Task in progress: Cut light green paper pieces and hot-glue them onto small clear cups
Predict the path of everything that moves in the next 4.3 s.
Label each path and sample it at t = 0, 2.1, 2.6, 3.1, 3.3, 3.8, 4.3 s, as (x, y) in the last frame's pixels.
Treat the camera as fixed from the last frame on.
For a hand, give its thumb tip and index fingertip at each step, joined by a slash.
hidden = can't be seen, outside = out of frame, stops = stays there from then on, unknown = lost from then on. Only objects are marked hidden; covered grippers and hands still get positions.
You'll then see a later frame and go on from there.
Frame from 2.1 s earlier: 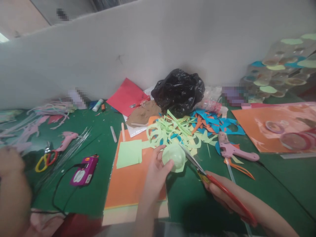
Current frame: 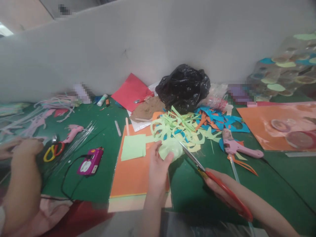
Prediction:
small clear cup with light green paper: (171, 150) (167, 150) (164, 148) (165, 147) (167, 148) (168, 149) (169, 146)
large scissors with red and yellow handles: (208, 175) (204, 173) (204, 175) (205, 176) (204, 176) (204, 174) (202, 173)
left hand: (171, 150)/(161, 142) (166, 149)/(157, 140) (158, 147)/(150, 142) (162, 147)/(152, 141) (164, 148)/(153, 140) (165, 149)/(156, 139) (167, 149)/(159, 142)

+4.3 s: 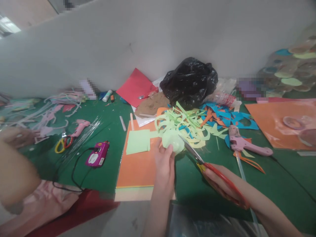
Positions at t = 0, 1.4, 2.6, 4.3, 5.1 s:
right hand: (200, 169)/(209, 181) (200, 175)/(207, 185) (201, 182)/(206, 185) (205, 180)/(195, 179) (197, 172)/(204, 185)

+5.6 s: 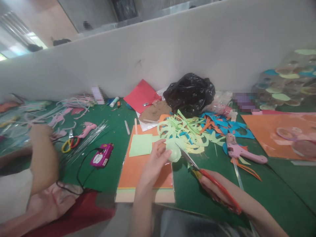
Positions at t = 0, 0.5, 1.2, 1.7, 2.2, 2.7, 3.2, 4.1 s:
right hand: (196, 177)/(204, 187) (199, 181)/(203, 188) (193, 178)/(204, 188) (199, 178)/(207, 194) (193, 179)/(207, 189) (195, 176)/(206, 187) (202, 180)/(207, 190) (200, 183)/(203, 191)

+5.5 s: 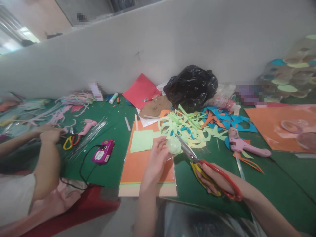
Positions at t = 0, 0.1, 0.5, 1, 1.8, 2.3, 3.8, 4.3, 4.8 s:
small clear cup with light green paper: (174, 145) (173, 145) (170, 147) (164, 159) hidden hidden hidden hidden hidden
large scissors with red and yellow handles: (201, 166) (202, 165) (202, 161) (208, 152) (219, 143) (223, 143) (221, 148) (226, 152) (224, 153)
left hand: (169, 146)/(167, 139) (168, 146)/(166, 139) (166, 147)/(164, 139) (166, 139)/(164, 131) (195, 121)/(192, 127) (186, 110)/(184, 110) (191, 130)/(189, 139) (183, 118)/(184, 126) (182, 121)/(181, 112)

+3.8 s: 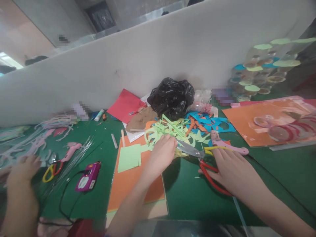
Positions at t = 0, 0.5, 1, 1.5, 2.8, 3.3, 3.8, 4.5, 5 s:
small clear cup with light green paper: hidden hidden hidden hidden hidden (172, 171) (158, 167) (158, 169) (176, 167)
large scissors with red and yellow handles: (203, 156) (208, 159) (207, 159) (199, 155) (193, 153) stops
light green paper offcut strip: (168, 161) (168, 161) (168, 161) hidden (169, 161) (184, 179) (182, 188) (183, 182) (197, 121)
left hand: (174, 142)/(173, 151) (165, 131)/(166, 139) (165, 133)/(164, 124) (167, 162)/(164, 151) (164, 174)/(172, 163) (164, 168)/(168, 164) (150, 164)/(154, 162) (148, 166)/(153, 166) (168, 159)/(173, 158)
right hand: (201, 165)/(214, 161) (206, 168)/(220, 164) (204, 169)/(219, 164) (198, 161)/(212, 166) (216, 186)/(217, 173) (200, 184)/(196, 173) (186, 178)/(184, 178) (186, 179)/(181, 179) (197, 131)/(198, 122)

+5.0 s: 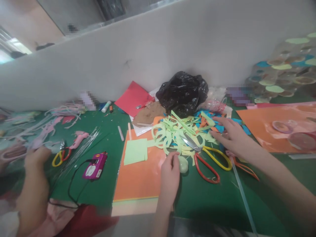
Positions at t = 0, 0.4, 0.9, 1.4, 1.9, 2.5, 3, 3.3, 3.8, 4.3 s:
pink hot glue gun with long glue stick: (231, 153) (231, 153) (231, 153) (231, 153) (231, 153) (245, 144) (293, 134) (294, 152) (221, 176) (219, 182)
light green paper offcut strip: (208, 119) (213, 123) stops
left hand: (176, 155)/(180, 155) (175, 155)/(177, 153) (187, 170)/(184, 161) (185, 172)/(180, 157) (181, 167)/(178, 157) (179, 166)/(179, 159) (181, 168)/(183, 160) (180, 169)/(177, 160) (184, 173)/(176, 166) (183, 172)/(176, 167)
right hand: (210, 130)/(211, 120) (232, 163)/(227, 154) (269, 180)/(264, 172) (266, 180)/(268, 175) (251, 157)/(240, 143) (251, 150)/(246, 139) (269, 139)/(270, 152) (267, 153)/(265, 169) (211, 181)/(211, 192) (208, 187)/(209, 195)

